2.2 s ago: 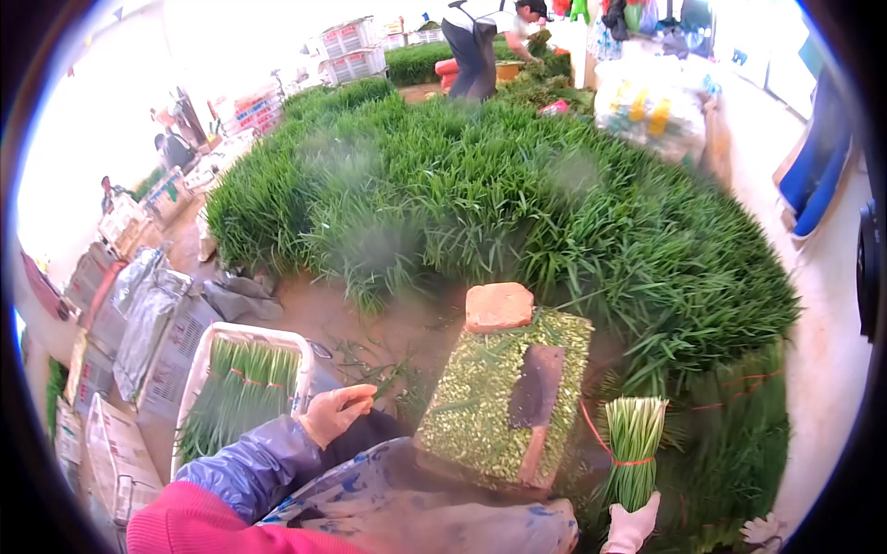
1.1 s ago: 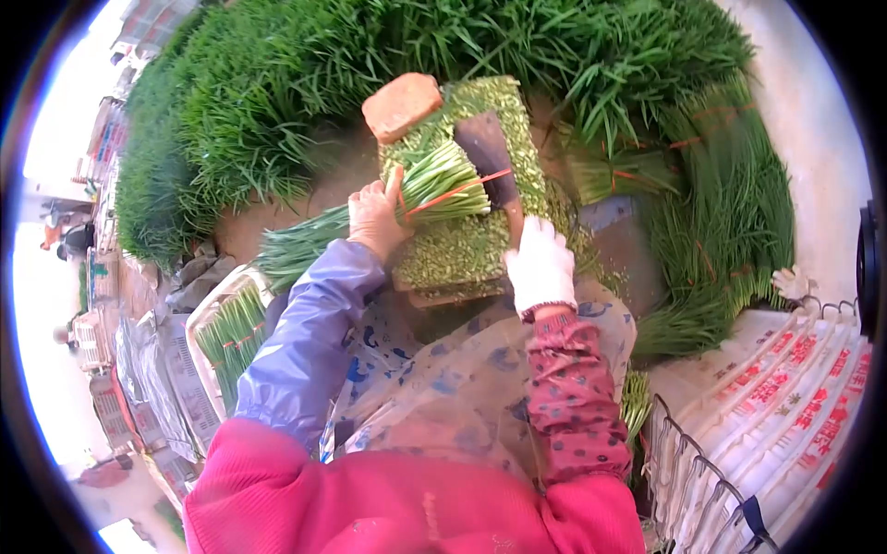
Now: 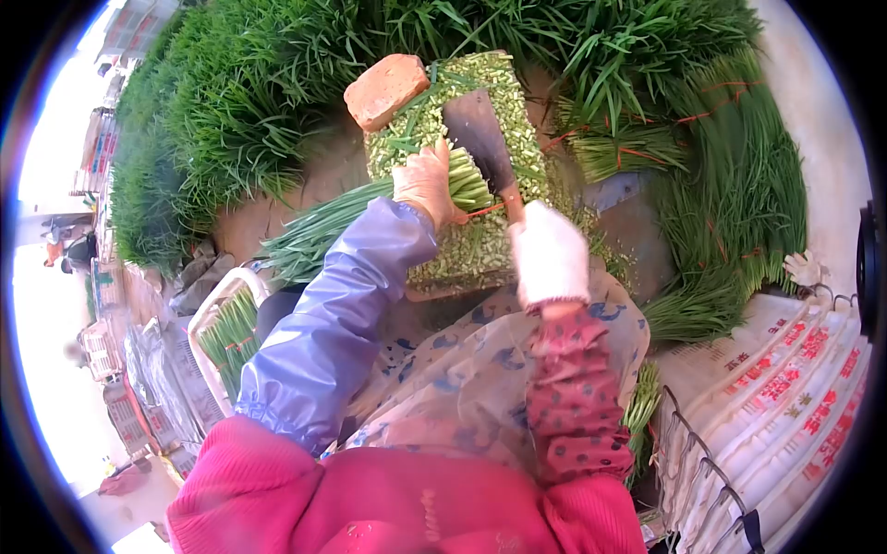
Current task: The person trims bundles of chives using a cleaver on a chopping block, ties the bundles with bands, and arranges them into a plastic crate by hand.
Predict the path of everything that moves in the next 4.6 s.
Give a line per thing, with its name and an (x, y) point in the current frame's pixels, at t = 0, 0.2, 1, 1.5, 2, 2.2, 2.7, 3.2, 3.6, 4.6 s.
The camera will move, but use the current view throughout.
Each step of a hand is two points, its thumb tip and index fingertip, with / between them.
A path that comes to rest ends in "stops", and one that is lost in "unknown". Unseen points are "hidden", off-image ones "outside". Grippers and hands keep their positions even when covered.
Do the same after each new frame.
chive bundle tied with a red band: (381, 204) (384, 210) (370, 214) (361, 222) (353, 226) (335, 234) (264, 318) (264, 370) (318, 351) (275, 368)
cleaver with a wooden handle: (482, 145) (481, 144) (495, 185) (469, 145) (497, 157) (496, 161) (491, 165) stops
left hand: (461, 226)/(436, 139) (460, 231)/(445, 157) (455, 214)/(440, 156) (443, 185)/(435, 164) (427, 240)/(402, 152) (408, 249)/(388, 161) (215, 339)/(159, 283) (259, 389)/(254, 336) (262, 328)/(260, 301) (223, 355)/(218, 321)
right hand: (516, 237)/(524, 230) (517, 202)/(522, 190) (513, 250)/(530, 254) (477, 190)/(486, 189) (506, 212)/(525, 200) (499, 235)/(507, 230) (285, 340)/(261, 314) (263, 407)/(289, 384) (386, 355)/(383, 333) (348, 394)/(321, 357)

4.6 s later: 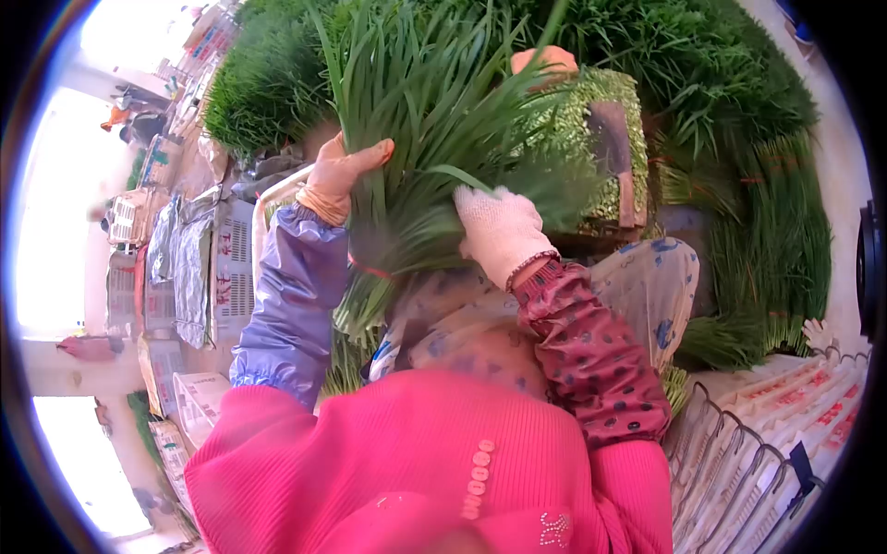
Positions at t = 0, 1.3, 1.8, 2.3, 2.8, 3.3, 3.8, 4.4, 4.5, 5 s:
chive bundle tied with a red band: (423, 187) (454, 255) (439, 263) (441, 259) (441, 247) (440, 248) (441, 248) (443, 246) (441, 247) (445, 240)
left hand: (389, 146)/(390, 128) (419, 230)/(424, 150) (361, 341)/(368, 231) (381, 345)/(361, 248) (393, 343)/(366, 254) (398, 341)/(362, 258) stops
right hand: (473, 244)/(468, 198) (569, 289)/(565, 279) (507, 290)/(513, 253) (497, 296)/(505, 270) (420, 313)/(418, 296) (457, 312)/(460, 295) (444, 309)/(442, 301) (432, 302)/(446, 294) (436, 309)/(450, 302) (433, 268)/(444, 259)

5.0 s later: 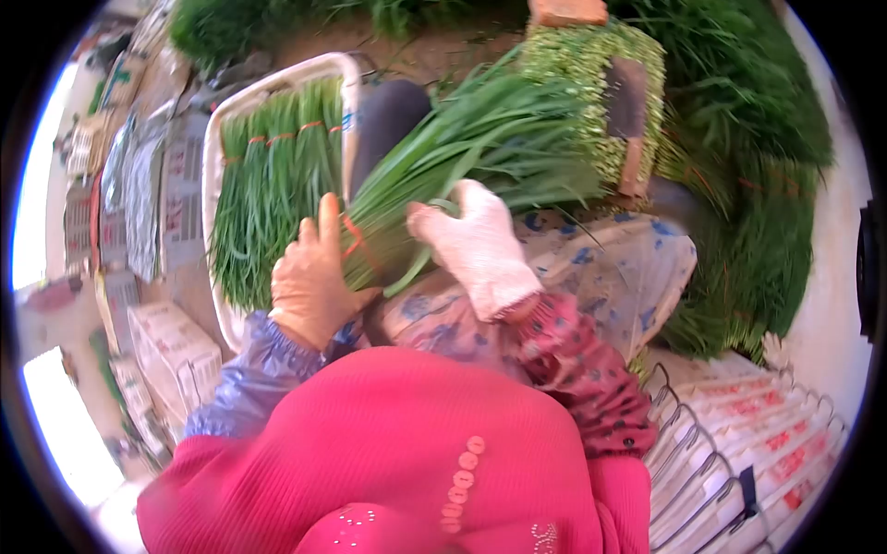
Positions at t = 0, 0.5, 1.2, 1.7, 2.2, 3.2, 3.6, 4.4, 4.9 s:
chive bundle tied with a red band: (430, 177) (448, 169) (439, 166) (429, 151) (431, 152) (443, 159) (432, 140) (445, 156) (437, 167)
left hand: (371, 292)/(324, 194) (366, 291)/(318, 193) (357, 291)/(317, 196) (348, 290)/(307, 200) (354, 291)/(306, 203) (342, 272)/(311, 206) (334, 245)/(298, 164) (340, 250)/(306, 172) (335, 264)/(321, 198)
right hand: (415, 215)/(427, 202) (370, 301)/(368, 297) (485, 188)/(498, 176) (598, 273)/(592, 260) (534, 174)/(532, 185) (356, 229)/(339, 238) (541, 232)/(543, 218) (535, 158)/(540, 157) (488, 145)/(530, 118)

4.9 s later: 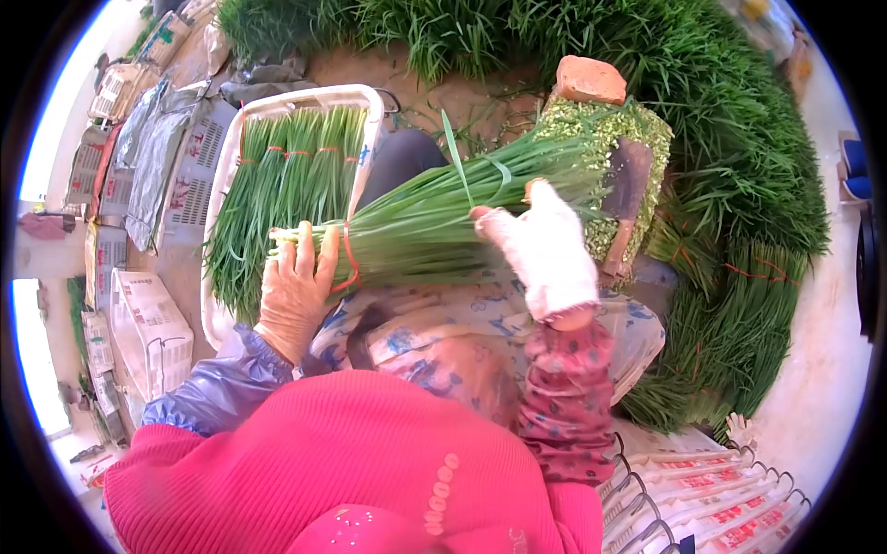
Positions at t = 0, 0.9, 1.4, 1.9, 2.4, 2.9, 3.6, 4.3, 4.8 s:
chive bundle tied with a red band: (437, 224) (453, 245) (484, 260) (490, 268) (479, 277) (473, 295) (438, 239) (427, 217) (401, 219)
left hand: (326, 290)/(326, 228) (312, 319)/(329, 276) (467, 266)/(483, 212) (469, 291)/(472, 209) (465, 300)/(472, 210) (462, 298)/(484, 213) (411, 185)/(411, 173) (400, 226)/(453, 191) (414, 321)/(446, 304)
right hand: (485, 215)/(530, 193) (562, 209)/(573, 202) (570, 268)/(572, 234) (659, 285)/(666, 266) (648, 254)/(651, 241) (533, 227)/(536, 226) (474, 309)/(485, 276) (526, 285)/(535, 279) (465, 288)/(477, 209)

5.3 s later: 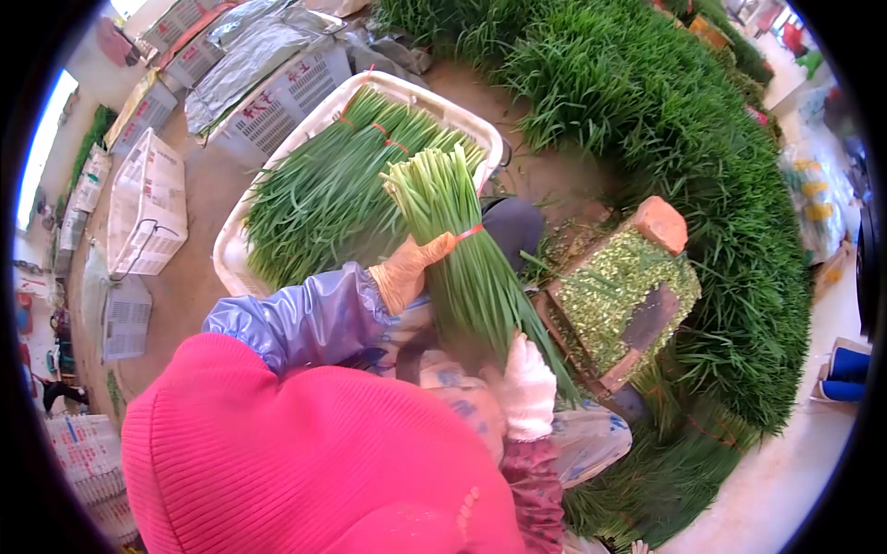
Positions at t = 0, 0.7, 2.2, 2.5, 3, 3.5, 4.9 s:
chive bundle tied with a red band: (471, 274) (563, 288) (540, 283) (553, 287) (553, 300) (556, 295) (541, 311)
left hand: (452, 238)/(462, 221) (575, 348)/(591, 257) (536, 328)/(546, 237) (566, 319)/(567, 237) (549, 344)/(560, 251) (554, 324)/(574, 257) (506, 366)/(566, 314)
right hand: (485, 368)/(515, 331) (563, 272)/(596, 219) (706, 410)/(712, 389) (583, 316)/(615, 270) (739, 283)/(740, 261) (591, 341)/(619, 317) (608, 365)/(647, 310)

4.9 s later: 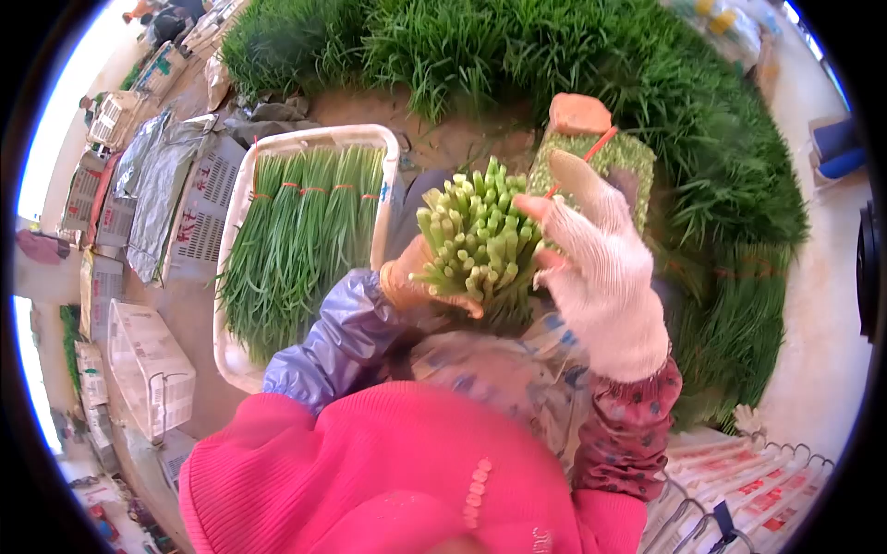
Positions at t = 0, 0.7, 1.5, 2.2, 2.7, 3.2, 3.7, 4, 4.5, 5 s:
chive bundle tied with a red band: (481, 256) (475, 227) (452, 171) (453, 165) (471, 177) (475, 190) (488, 201) (478, 201) (422, 186) (446, 204)
left hand: (481, 321)/(504, 246) (426, 274)/(476, 163) (417, 152)/(432, 150) (447, 179)/(455, 149) (460, 207)/(477, 133) (464, 219)/(482, 148) (462, 239)/(489, 158) (450, 241)/(479, 156) (365, 141)/(382, 129) (370, 167)/(380, 159)
right hand: (552, 270)/(545, 199) (484, 321)/(512, 232) (537, 214)/(530, 157) (542, 209)/(564, 144) (456, 246)/(519, 162) (492, 127)/(514, 40) (557, 60)/(569, 35) outside (515, 227)/(488, 180) (543, 133)/(547, 99)

